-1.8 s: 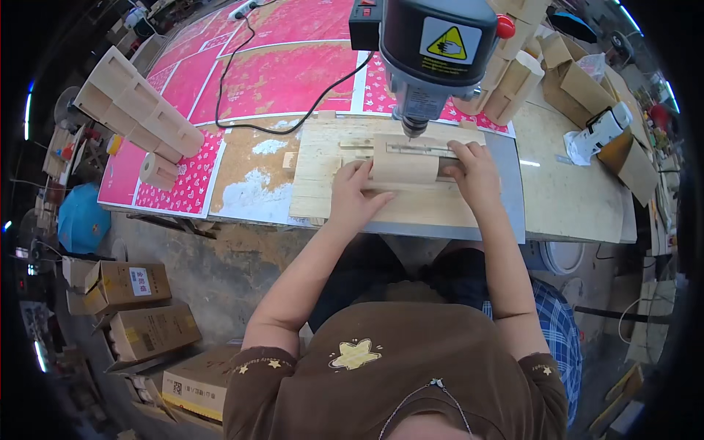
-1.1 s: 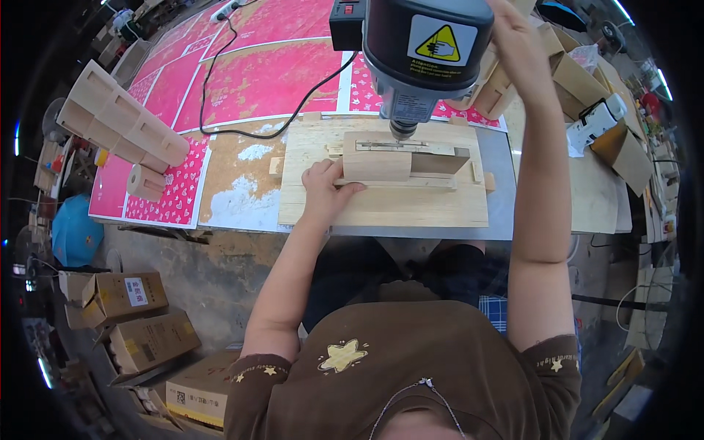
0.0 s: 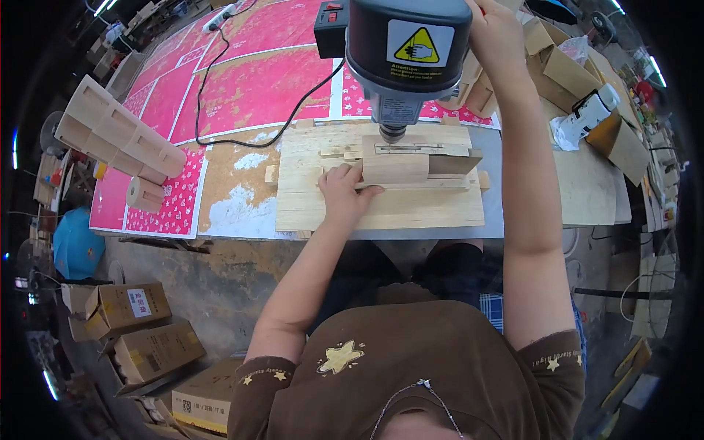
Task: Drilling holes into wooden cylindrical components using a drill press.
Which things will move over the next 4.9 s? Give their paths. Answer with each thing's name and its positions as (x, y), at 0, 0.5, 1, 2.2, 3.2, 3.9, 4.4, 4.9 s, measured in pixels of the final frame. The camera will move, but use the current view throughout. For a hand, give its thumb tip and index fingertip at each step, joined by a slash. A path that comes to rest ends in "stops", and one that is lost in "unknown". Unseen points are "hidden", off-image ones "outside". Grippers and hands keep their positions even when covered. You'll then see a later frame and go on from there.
slotted wooden cylinder: (395, 159) (396, 161) (393, 161) (319, 216) (370, 161) (373, 162) (372, 162) (396, 161)
wooden drilling jig: (424, 170) (424, 171) (420, 172) (411, 217) (400, 171) (404, 171) (402, 171) (426, 172)
drill press lever with red knob: (482, 16) (470, 163) (499, 53) hidden (488, 20) (516, 60) (463, 160) (493, 30)
left hand: (377, 192)/(365, 166) (380, 191)/(368, 165) (377, 192)/(364, 168) (296, 197)/(295, 218) (353, 193)/(342, 163) (353, 194)/(346, 166) (354, 192)/(345, 173) (374, 191)/(366, 163)
right hand: outside/(470, 10) (455, 155)/(450, 153) (473, 33)/(476, 31) (433, 210)/(441, 191) (421, 166)/(417, 139) (486, 37)/(487, 37) (444, 153)/(441, 145) (470, 0)/(474, 15)

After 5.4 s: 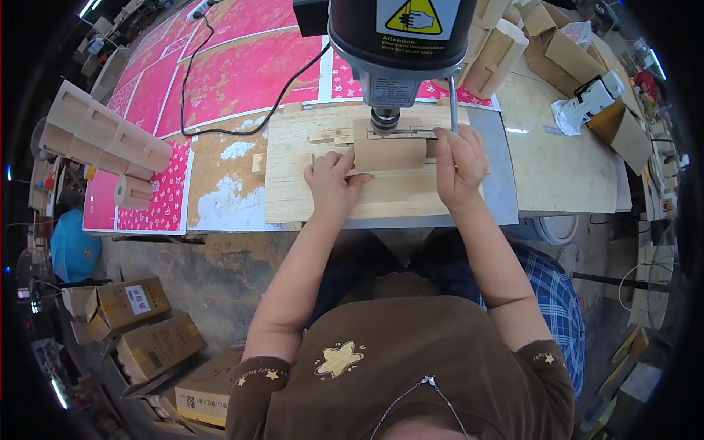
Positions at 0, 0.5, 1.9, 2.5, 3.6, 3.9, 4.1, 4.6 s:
slotted wooden cylinder: (389, 145) (389, 145) (178, 198) (110, 186) (104, 189) stops
slotted wooden cylinder: (504, 46) (504, 46) (504, 46) (504, 46) (504, 46) (504, 46) (516, 55) (443, 199)
wooden drilling jig: (420, 156) (421, 157) (390, 192) (394, 189) (413, 179) stops
drill press lever with red knob: (455, 145) (489, 4) hidden hidden outside stops
left hand: (367, 178)/(358, 149) (369, 179)/(359, 152) (186, 204)/(165, 199) (106, 180)/(94, 187) (147, 191)/(125, 188) (189, 223)/(160, 211) (203, 221)/(168, 201) (420, 239)/(359, 170)
right hand: (438, 137)/(437, 133) outside (436, 184)/(442, 162) (442, 187)/(448, 165) (517, 58)/(533, 34) (492, 52)/(502, 25) (506, 65)/(527, 42) (451, 228)/(494, 149)

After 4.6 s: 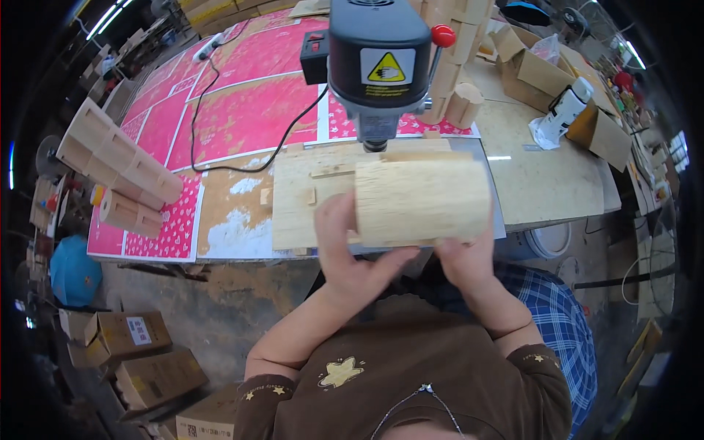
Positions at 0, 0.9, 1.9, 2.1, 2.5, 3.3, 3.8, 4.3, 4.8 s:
slotted wooden cylinder: (421, 200) (332, 220) (382, 195) (373, 176) (362, 180) (363, 180) (375, 181) (383, 178) (383, 177)
wooden drilling jig: (401, 243) (400, 214) (401, 207) (400, 184) (390, 187) (391, 187) (404, 186) (410, 184) (411, 184)
drill press lever with red knob: (442, 38) (442, 38) (442, 38) (442, 38) (446, 87) (444, 174) (453, 48) (450, 162) (466, 103)
left hand: (411, 246)/(356, 188) (322, 205)/(299, 198) (372, 213)/(346, 193) (365, 216)/(342, 185) (346, 211)/(337, 191) (346, 212)/(339, 191) (357, 209)/(347, 193) (364, 208)/(355, 188) (364, 209)/(353, 185)
right hand: (435, 230)/(467, 165) (426, 201)/(433, 180) (426, 195)/(433, 174) (417, 176)/(423, 155) (426, 143)/(435, 116) (431, 167)/(427, 160) (440, 25)/(441, 28) (442, 155)/(439, 153) (456, 88)/(455, 87)

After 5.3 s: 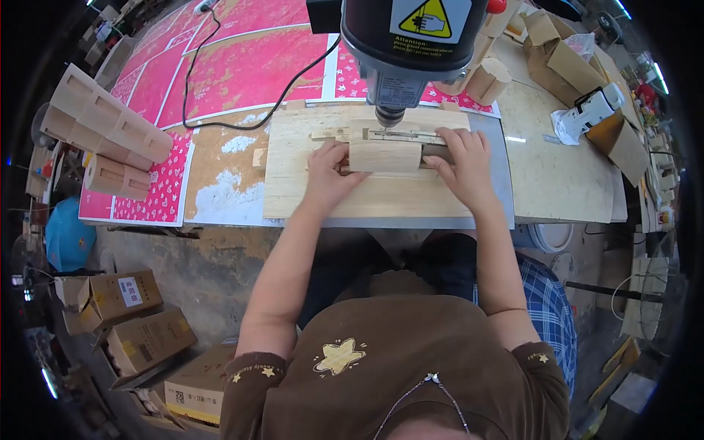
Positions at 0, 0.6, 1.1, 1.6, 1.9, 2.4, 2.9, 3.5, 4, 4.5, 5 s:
slotted wooden cylinder: (385, 147) (328, 187) (393, 172) (371, 145) (370, 145) (367, 144) (373, 144) (395, 143) (395, 143) (390, 145) (309, 188)
wooden drilling jig: (416, 159) (406, 189) (416, 185) (401, 155) (403, 156) (399, 157) (406, 156) (425, 155) (425, 155) (419, 157) (400, 191)
drill press lever with red knob: (495, 7) (495, 7) (495, 7) (495, 7) (492, 68) (475, 157) (521, 70) (479, 154) (521, 66) (506, 7) (506, 7)
left hand: (363, 171)/(358, 153) (307, 174)/(302, 196) (378, 190)/(359, 179) (350, 178)/(341, 153) (350, 179)/(343, 149) (349, 179)/(341, 151) (354, 180)/(345, 151) (372, 174)/(364, 148) (372, 176)/(364, 145) (366, 172)/(358, 154) (280, 170)/(284, 187)
right hand: (433, 155)/(441, 134) (438, 179)/(442, 160) (441, 177)/(446, 158) (420, 148)/(424, 126) outside (457, 141)/(454, 140) (503, 43)/(500, 51) (460, 141)/(458, 140) (517, 35)/(501, 39) (441, 157)/(443, 131) (435, 182)/(444, 164)

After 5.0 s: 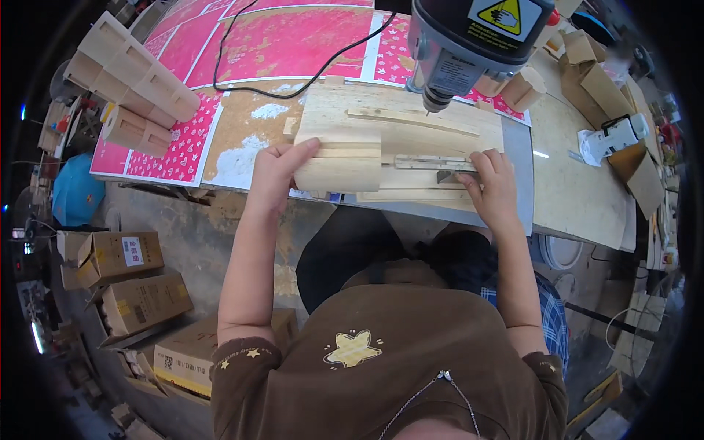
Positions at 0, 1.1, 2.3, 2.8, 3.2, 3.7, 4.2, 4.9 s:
slotted wooden cylinder: (339, 162) (403, 129) (402, 130) (430, 132) (430, 130) (432, 131) (385, 137) (84, 124)
wooden drilling jig: (427, 179) (432, 144) (431, 147) (457, 149) (456, 147) (458, 149) (436, 160) (435, 169)
drill press lever with red knob: (551, 20) (551, 20) (509, 152) (569, 41) (500, 147) (557, 27) (545, 13) (545, 13)
left hand: (312, 139)/(313, 158) (379, 158)/(370, 131) (379, 162)/(371, 131) (403, 158)/(398, 127) (403, 159)/(398, 128) (413, 162)/(401, 136) (364, 162)/(356, 143) (92, 119)/(80, 118)
right hand: (461, 175)/(473, 158) (449, 142)/(457, 120) (495, 133)/(495, 133) (554, 15)/(542, 23) (484, 134)/(481, 128) outside (481, 158)/(486, 139) (482, 175)/(486, 154)

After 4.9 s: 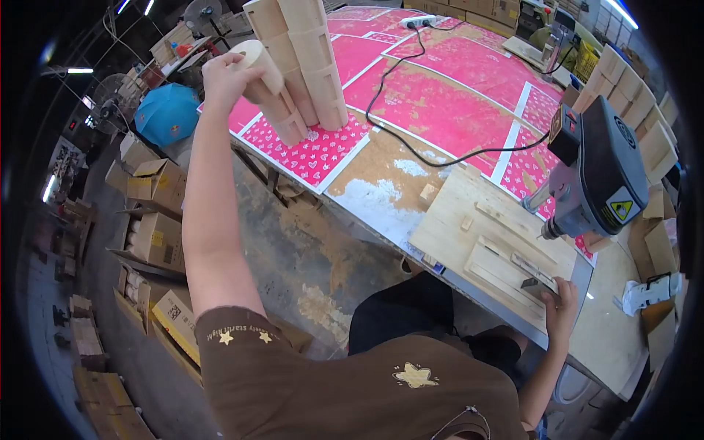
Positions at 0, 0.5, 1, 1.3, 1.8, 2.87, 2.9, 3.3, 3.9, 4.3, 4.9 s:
slotted wooden cylinder: (597, 240) (597, 240) (597, 240) (597, 240) (594, 224) (477, 249) (463, 243) (462, 252) (507, 264) (503, 234) (502, 234)
wooden drilling jig: (517, 277) (517, 280) (515, 281) (514, 276) (515, 276) (515, 276) (515, 276) (514, 286) (518, 283) (522, 257) (519, 257)
drill press lever with red knob: (639, 192) (639, 192) (639, 192) (639, 192) (639, 192) (639, 192) (639, 192) (639, 192) (639, 192) (639, 192) (644, 206)
left hand: (262, 72)/(246, 61) (265, 64)/(253, 59) (261, 63)/(247, 56) (253, 59)/(231, 53) (366, 208)/(357, 181) (479, 249)/(461, 206) (464, 233)/(445, 198) (465, 236)/(449, 218) (492, 272)/(482, 239) (480, 252)/(485, 221) (480, 249)/(483, 233)
right hand: (547, 295)/(557, 279) (546, 299)/(556, 283) (544, 303)/(555, 287) (538, 296)/(550, 280) (593, 225)/(614, 219) (528, 299)/(558, 269) (530, 296)/(560, 270) (537, 288)/(551, 277) (537, 284)/(551, 271) (536, 258)/(549, 245) (644, 183)/(638, 182)

